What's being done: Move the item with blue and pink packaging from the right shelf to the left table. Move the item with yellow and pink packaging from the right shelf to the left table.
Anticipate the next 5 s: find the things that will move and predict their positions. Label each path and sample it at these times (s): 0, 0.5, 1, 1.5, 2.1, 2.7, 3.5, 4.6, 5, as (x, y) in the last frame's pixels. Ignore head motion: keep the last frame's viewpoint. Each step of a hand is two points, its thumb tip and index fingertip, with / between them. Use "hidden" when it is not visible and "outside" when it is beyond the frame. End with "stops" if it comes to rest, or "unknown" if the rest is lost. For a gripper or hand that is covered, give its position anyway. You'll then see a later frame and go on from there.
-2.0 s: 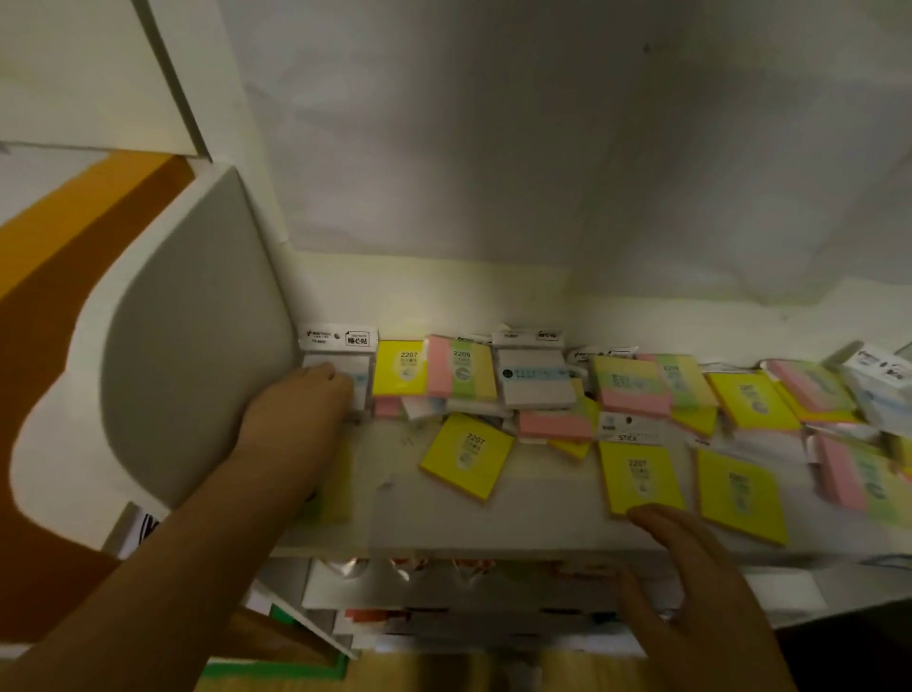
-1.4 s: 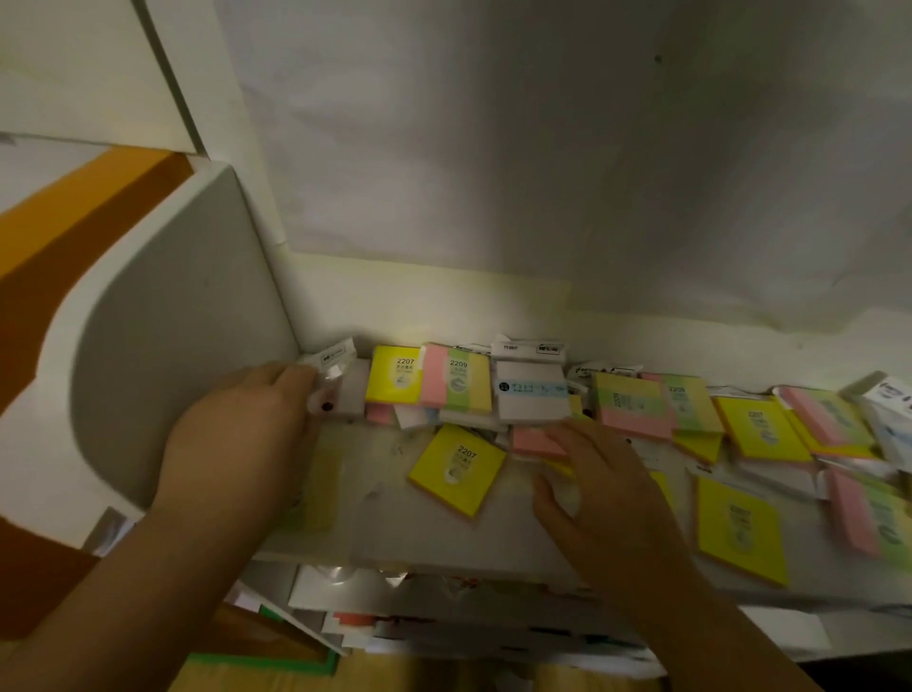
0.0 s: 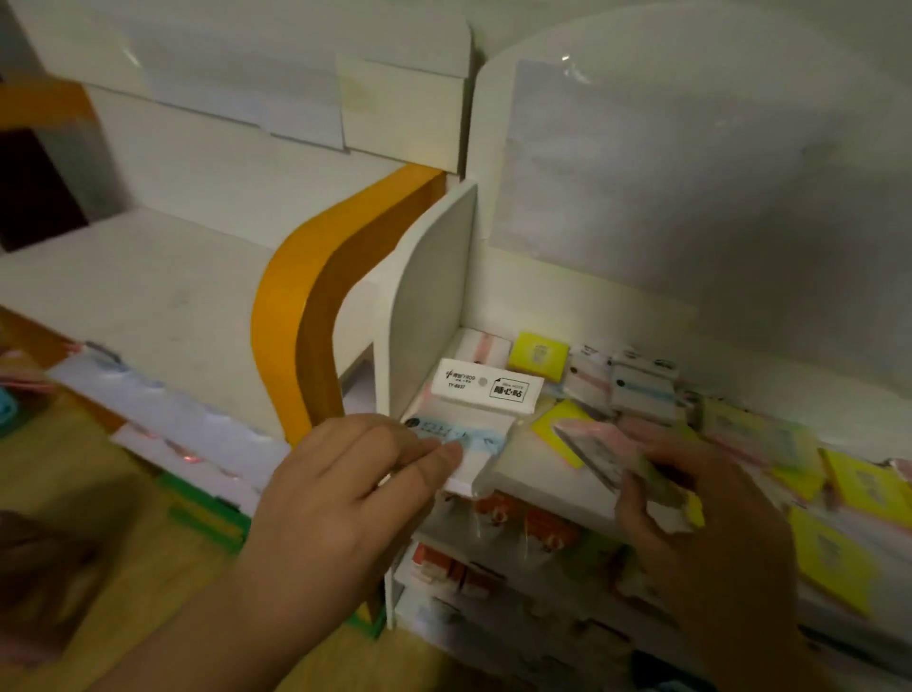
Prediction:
white sticky-note pack with blue stripe: (463, 425) (117, 506) outside outside (64, 224) (146, 211) (110, 196) hidden hidden
pink, green and yellow sticky-note pack: (620, 459) (363, 539) outside outside (98, 231) (133, 224) (165, 211) (88, 196) hidden
left hand: (432, 483)/(444, 441) (82, 596)/(94, 544) outside outside (43, 256)/(58, 244) (131, 230)/(145, 231) (99, 228)/(126, 236) (175, 256)/(199, 218) (280, 497)/(336, 435)
right hand: (634, 477)/(641, 455) (395, 547)/(400, 539) (48, 412)/(63, 412) outside/(55, 364) (145, 261)/(149, 262) (180, 269)/(178, 265) (215, 248)/(213, 249) (185, 280)/(205, 229) outside

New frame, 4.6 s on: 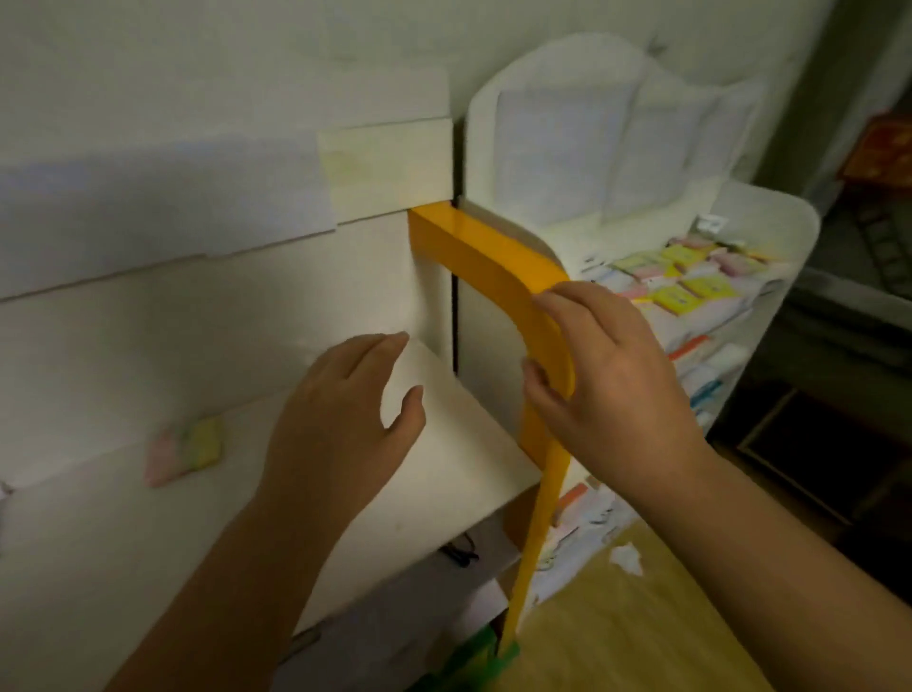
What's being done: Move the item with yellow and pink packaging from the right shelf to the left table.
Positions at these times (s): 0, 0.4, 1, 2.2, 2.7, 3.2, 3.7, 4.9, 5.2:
white sticky-note pack with blue stripe: hidden (608, 276) (608, 276) (600, 256) (613, 270) (613, 274) (624, 267) (472, 592) outside
pink, green and yellow sticky-note pack: hidden (626, 290) (626, 290) (626, 290) (612, 286) (612, 294) (624, 296) (586, 385) (504, 555)
left hand: (409, 395)/(396, 343) (734, 397)/(712, 344) (753, 335)/(732, 306) (607, 270)/(601, 263) (630, 290)/(615, 277) (640, 293)/(625, 279) (661, 280)/(646, 267) (615, 674)/(566, 630) outside
right hand: (537, 360)/(546, 297) (871, 410)/(889, 349) (870, 364)/(877, 321) (724, 311)/(717, 287) (635, 299)/(624, 288) (641, 305)/(621, 287) (658, 292)/(644, 289) (645, 348)/(634, 347) (568, 568)/(555, 547)

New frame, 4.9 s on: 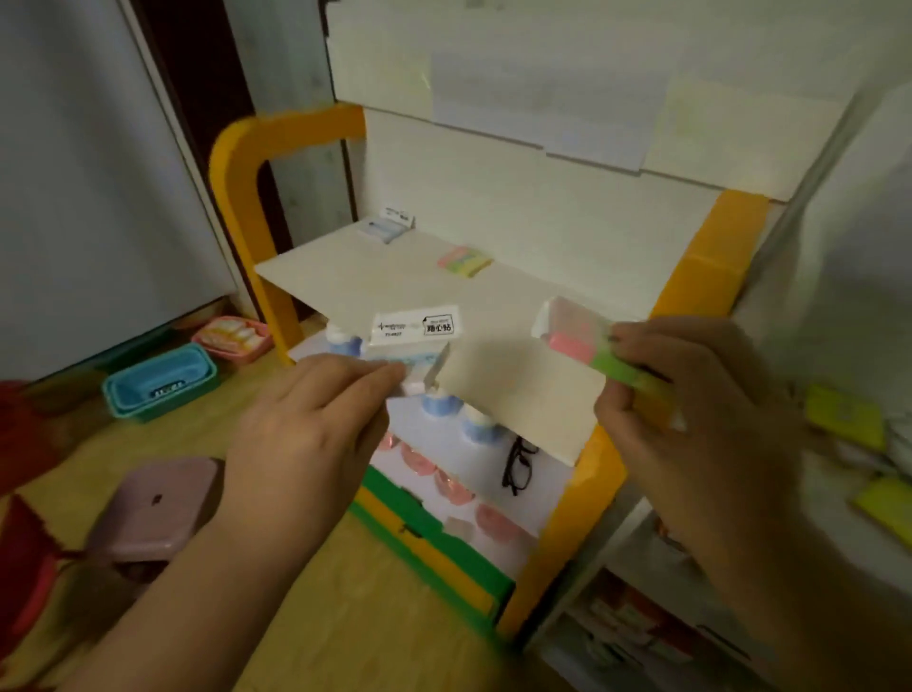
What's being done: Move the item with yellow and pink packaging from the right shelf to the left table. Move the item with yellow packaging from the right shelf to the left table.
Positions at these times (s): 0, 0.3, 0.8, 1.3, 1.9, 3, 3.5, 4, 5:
white sticky-note pack with blue stripe: (410, 350) (273, 334) (296, 282) (342, 230) (390, 213) (392, 223) stops
pink, green and yellow sticky-note pack: (598, 350) (434, 360) (420, 316) (428, 260) (472, 260) stops
left hand: (378, 399)/(391, 367) (235, 379)/(252, 359) (266, 312)/(278, 297) (315, 255)/(328, 243) (372, 223)/(379, 221) (371, 225)/(383, 231) (399, 215)/(413, 208) (502, 265)/(522, 220) (825, 633)/(887, 593)
right hand: (645, 341)/(639, 334) (431, 371)/(445, 366) (434, 323)/(431, 310) (441, 262)/(446, 259) (471, 267)/(480, 268) (462, 270)/(463, 268) (456, 258)/(469, 238) (579, 326)/(627, 280) outside

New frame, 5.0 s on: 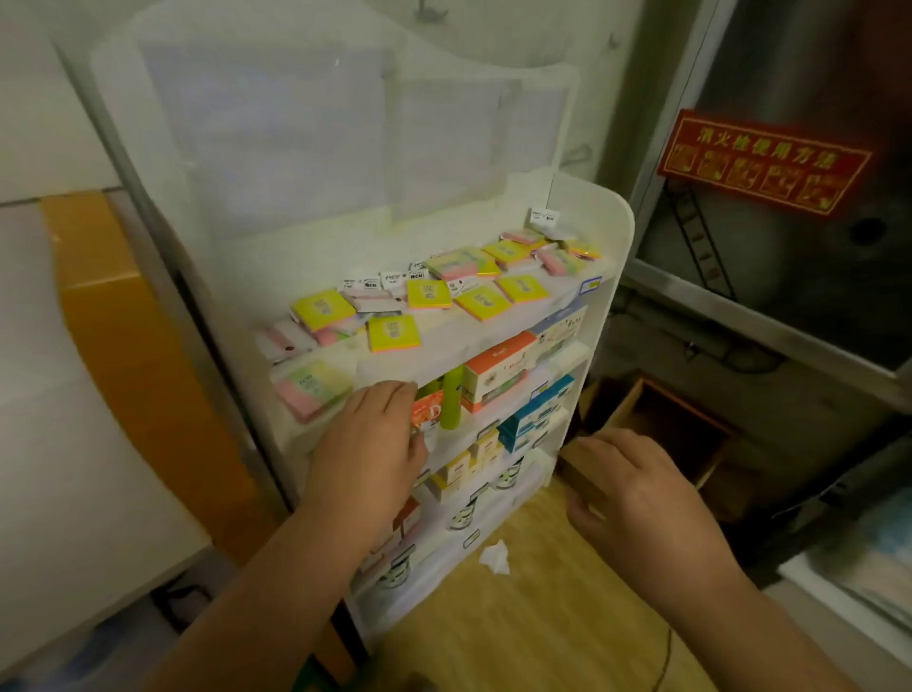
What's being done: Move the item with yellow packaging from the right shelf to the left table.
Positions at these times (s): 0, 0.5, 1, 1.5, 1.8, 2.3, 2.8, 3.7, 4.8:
pink, green and yellow sticky-note pack: (315, 387) (315, 387) (315, 387) (315, 387) (316, 379) (312, 374) (347, 341) outside outside
yellow sticky-note pack: (393, 332) (393, 332) (382, 332) (383, 326) (412, 310) (464, 310) (452, 299) (75, 597) outside
left hand: (418, 439)/(412, 390) (401, 383)/(386, 340) (373, 409)/(343, 372) (355, 429)/(324, 386) (340, 394)/(317, 361) (334, 397)/(319, 378) (355, 376)/(345, 331) outside outside
right hand: (562, 498)/(565, 440) (472, 354)/(476, 331) (389, 348)/(391, 334) (399, 325)/(392, 324) (430, 320)/(422, 308) (478, 318)/(471, 303) (469, 304)/(457, 289) (135, 571)/(122, 570) outside

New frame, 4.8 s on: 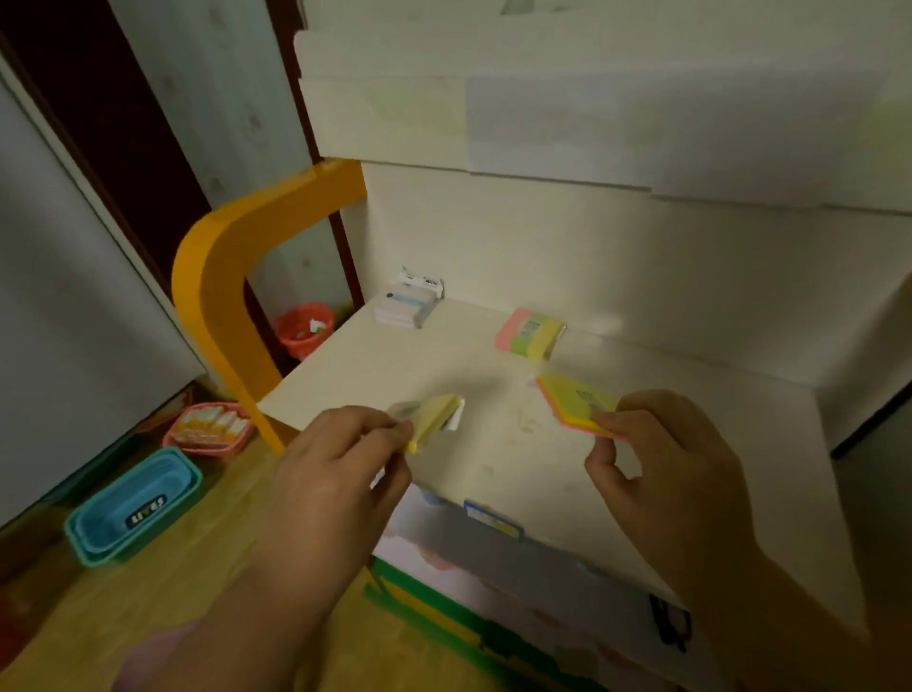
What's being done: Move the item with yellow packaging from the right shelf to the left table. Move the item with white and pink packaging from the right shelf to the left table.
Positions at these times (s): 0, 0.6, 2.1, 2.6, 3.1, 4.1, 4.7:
pink, green and yellow sticky-note pack: (432, 421) (528, 322) stops
yellow sticky-note pack: (577, 404) (665, 404) (700, 385) (715, 397) stops
left hand: (395, 456)/(401, 435) (510, 334)/(510, 325) (532, 341)/(547, 334) (741, 375)/(751, 312) outside outside outside
right hand: (621, 427)/(613, 423) (680, 428)/(688, 432) (705, 419)/(703, 403) outside unknown

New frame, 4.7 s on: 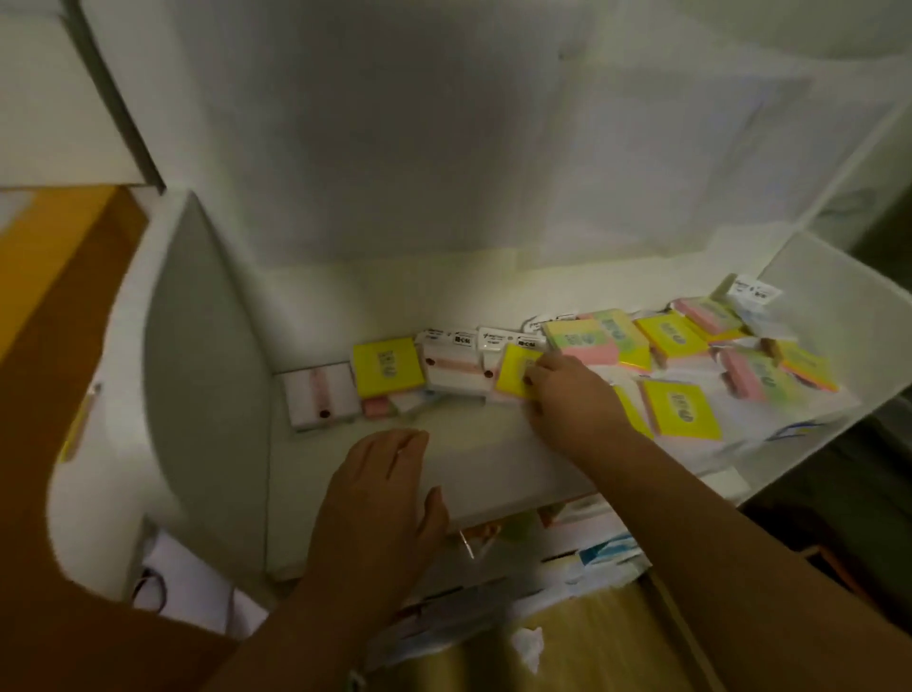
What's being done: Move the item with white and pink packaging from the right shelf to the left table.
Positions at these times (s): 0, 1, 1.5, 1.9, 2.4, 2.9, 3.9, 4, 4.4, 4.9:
yellow sticky-note pack: (522, 371) (635, 386) (651, 394) (545, 436) outside outside outside outside outside (11, 430)
yellow sticky-note pack: (388, 365) (394, 362) (385, 349) (347, 432) outside hidden outside outside outside outside
left hand: (432, 490)/(418, 441) (422, 385)/(391, 386) (362, 396)/(362, 361) (348, 487)/(344, 432) unknown
right hand: (544, 403)/(537, 393) (648, 413)/(658, 405) (661, 420)/(673, 411) (570, 443)/(549, 433) outside/(223, 681) outside outside outside (13, 458)/(17, 458) (38, 476)/(33, 450)

